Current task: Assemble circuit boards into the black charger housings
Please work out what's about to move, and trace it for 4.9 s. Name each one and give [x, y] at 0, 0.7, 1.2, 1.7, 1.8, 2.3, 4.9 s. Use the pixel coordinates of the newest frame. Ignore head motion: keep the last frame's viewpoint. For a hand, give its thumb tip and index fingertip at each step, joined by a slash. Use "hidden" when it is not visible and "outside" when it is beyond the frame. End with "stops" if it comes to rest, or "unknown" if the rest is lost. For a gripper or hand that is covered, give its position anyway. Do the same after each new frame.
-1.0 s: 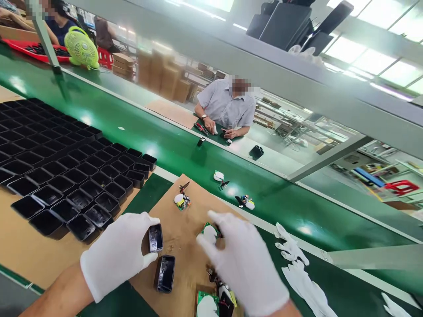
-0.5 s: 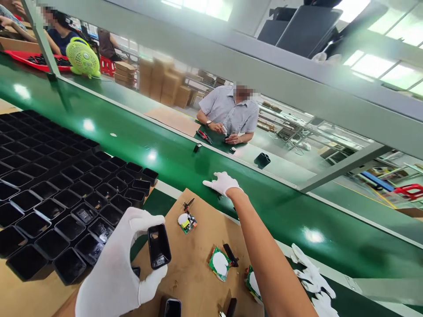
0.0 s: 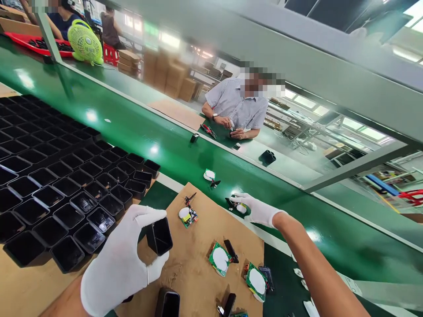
black charger housing: [159, 236] [229, 258] outside outside outside outside outside
green circuit board with black plug cap: [239, 207] [231, 197] outside outside outside outside outside
left hand: [160, 238]/[165, 213] [230, 269]/[232, 231] outside outside outside outside outside
right hand: [236, 210]/[232, 201] [227, 189]/[229, 189] outside unknown

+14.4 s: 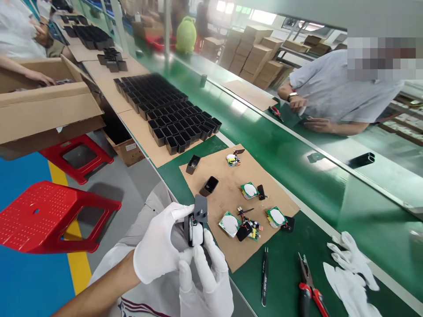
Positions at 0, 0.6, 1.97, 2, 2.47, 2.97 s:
black charger housing: [190, 230] [153, 206] [209, 230] [210, 230] [203, 228] [193, 216]
green circuit board with black plug cap: [198, 229] [167, 208] [210, 200] [210, 200] [213, 205] [205, 220]
left hand: [191, 243]/[198, 209] [158, 211]/[162, 186] [212, 238]/[220, 210] [212, 238]/[220, 210] [201, 233]/[211, 209] [196, 232]/[202, 204]
right hand: [185, 258]/[197, 244] [157, 223]/[167, 211] [201, 216]/[204, 209] [201, 216]/[204, 209] unknown

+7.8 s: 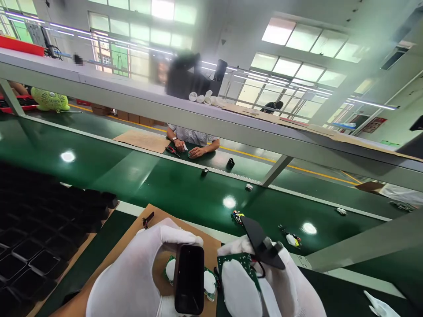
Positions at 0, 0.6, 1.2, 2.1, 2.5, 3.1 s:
green circuit board with black plug cap: [243, 281] [224, 294] [211, 292] [209, 290] [204, 285] [196, 284]
left hand: [185, 288]/[195, 243] [198, 303]/[207, 249] [189, 308]/[200, 254] [187, 310]/[203, 248] unknown
right hand: [252, 250]/[238, 259] [224, 288]/[208, 265] [215, 281]/[213, 248] [213, 244]/[210, 235] [203, 254]/[199, 243] [189, 300]/[191, 248]

